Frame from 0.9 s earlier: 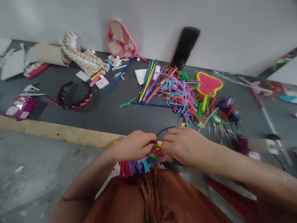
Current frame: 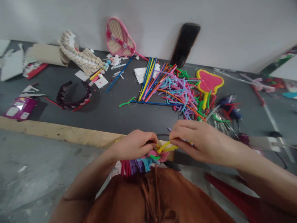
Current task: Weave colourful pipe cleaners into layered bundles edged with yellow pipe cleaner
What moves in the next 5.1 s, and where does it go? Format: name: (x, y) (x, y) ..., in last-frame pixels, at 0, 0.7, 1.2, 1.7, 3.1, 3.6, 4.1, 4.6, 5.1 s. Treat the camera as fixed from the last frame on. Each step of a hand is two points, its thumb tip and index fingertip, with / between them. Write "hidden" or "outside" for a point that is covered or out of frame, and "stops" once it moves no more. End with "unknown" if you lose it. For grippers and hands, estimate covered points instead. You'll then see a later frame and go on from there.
colourful woven pipe cleaner bundle: (146, 162) (149, 158) (147, 157) (146, 156) (144, 161) (144, 163) (145, 165) (145, 164) (145, 168)
long yellow pipe cleaner: (165, 146) (162, 138) (156, 141) (157, 142) (172, 152) (167, 161) (168, 165) (169, 165) (169, 177)
left hand: (153, 145)/(157, 148) (154, 145)/(155, 148) (151, 145)/(152, 140) (152, 144)/(154, 144) (148, 146)/(151, 147) (150, 148)/(152, 149) (151, 149)/(154, 151) (150, 147)/(153, 148) (153, 151)/(155, 154)
right hand: (173, 139)/(171, 144) (167, 130)/(168, 133) (167, 142)/(164, 145) (164, 139)/(162, 142) (173, 140)/(168, 143) (159, 144)/(156, 150) (156, 149)/(154, 153) (158, 147)/(158, 153) (155, 154)/(150, 152)

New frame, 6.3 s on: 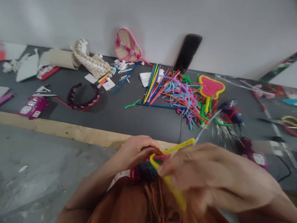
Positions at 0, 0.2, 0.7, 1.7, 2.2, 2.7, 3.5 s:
colourful woven pipe cleaner bundle: (145, 168) (149, 166) (156, 162) (153, 160) (152, 162) (150, 162) (149, 163)
long yellow pipe cleaner: (162, 174) (129, 182) (136, 189) (136, 169) (163, 138) (177, 139) (167, 168)
left hand: (157, 149)/(159, 153) (150, 154)/(152, 155) (151, 170)/(155, 169) (147, 150)/(151, 151) (149, 151)/(151, 154) (150, 152)/(152, 154) (153, 151)/(154, 154)
right hand: (196, 205)/(178, 198) (211, 160)/(206, 166) (166, 163)/(166, 171) (168, 150)/(163, 150) (177, 139)/(171, 133) (188, 123)/(189, 121) (160, 148)/(158, 153)

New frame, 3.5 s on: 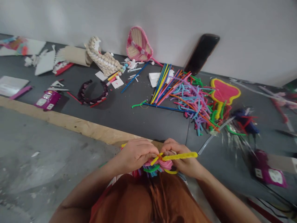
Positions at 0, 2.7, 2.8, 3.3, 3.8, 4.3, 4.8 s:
colourful woven pipe cleaner bundle: (153, 166) (153, 161) (151, 162) (150, 160) (149, 159) (153, 167) (155, 167)
long yellow pipe cleaner: (171, 172) hidden hidden (165, 186) (188, 144) (160, 144) (158, 151)
left hand: (158, 153)/(158, 157) (152, 150)/(154, 152) (151, 150)/(154, 152) (153, 149)/(158, 148) (154, 148)/(158, 148) (158, 157)/(160, 158) (154, 157)/(158, 158)

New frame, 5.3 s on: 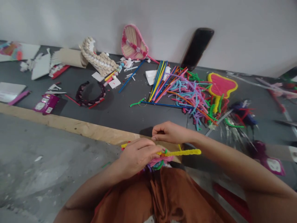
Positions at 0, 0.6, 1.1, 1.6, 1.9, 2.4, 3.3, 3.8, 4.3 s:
colourful woven pipe cleaner bundle: (157, 162) (154, 161) (155, 162) (154, 163) (154, 164) (153, 161) (152, 158) (153, 161) (154, 164)
long yellow pipe cleaner: (179, 147) (167, 136) (157, 123) (152, 128) (153, 130) (157, 133) (163, 172) hidden (174, 113)
left hand: (157, 152)/(162, 150) (154, 149)/(157, 147) (156, 149)/(158, 150) (155, 149)/(158, 151) (154, 148)/(160, 151) (156, 147)/(157, 150) (156, 144)/(159, 145) unknown
right hand: (152, 138)/(155, 141) (172, 137)/(170, 138) (167, 128)/(169, 134) (160, 139)/(160, 144) (159, 149)/(156, 149) (165, 142)/(163, 150) (185, 205)/(170, 196) unknown

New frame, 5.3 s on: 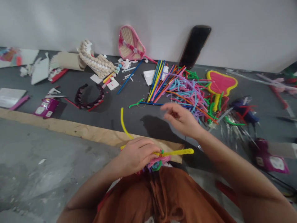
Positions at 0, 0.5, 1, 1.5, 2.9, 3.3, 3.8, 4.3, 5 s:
colourful woven pipe cleaner bundle: (155, 162) (152, 162) (158, 169) (156, 166) (154, 165) (151, 163) (156, 164) (155, 164) (155, 161)
long yellow pipe cleaner: (124, 129) (129, 127) (144, 135) (166, 134) (154, 132) (136, 124) (146, 121) (149, 124) (157, 126)
left hand: (157, 153)/(159, 152) (155, 150)/(157, 151) (159, 163)/(162, 163) (154, 158)/(158, 158) (159, 153)/(162, 154) (157, 149)/(161, 150) (158, 154)/(162, 155) (158, 154)/(163, 156) (158, 152)/(162, 152)
right hand: (164, 116)/(161, 110) (163, 128)/(158, 126) (154, 139)/(145, 135) (171, 125)/(168, 122) (160, 151)/(158, 150) (171, 142)/(172, 146) (161, 126)/(157, 119) (158, 125)/(157, 126) (163, 140)/(162, 141)

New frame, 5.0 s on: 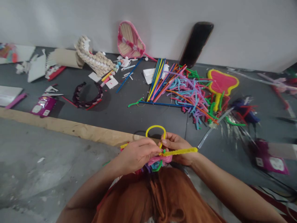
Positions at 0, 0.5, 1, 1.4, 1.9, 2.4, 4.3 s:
left hand: (157, 153)/(161, 153) (158, 155)/(162, 156) (158, 154)/(162, 157) (153, 150)/(162, 157) (154, 146)/(161, 151) (154, 146)/(163, 146) (154, 153)/(161, 146)
right hand: (162, 141)/(162, 142) (160, 151)/(158, 149) (162, 148)/(161, 147) (163, 148)/(160, 148) (172, 136)/(170, 138) (163, 157)/(157, 156) unknown

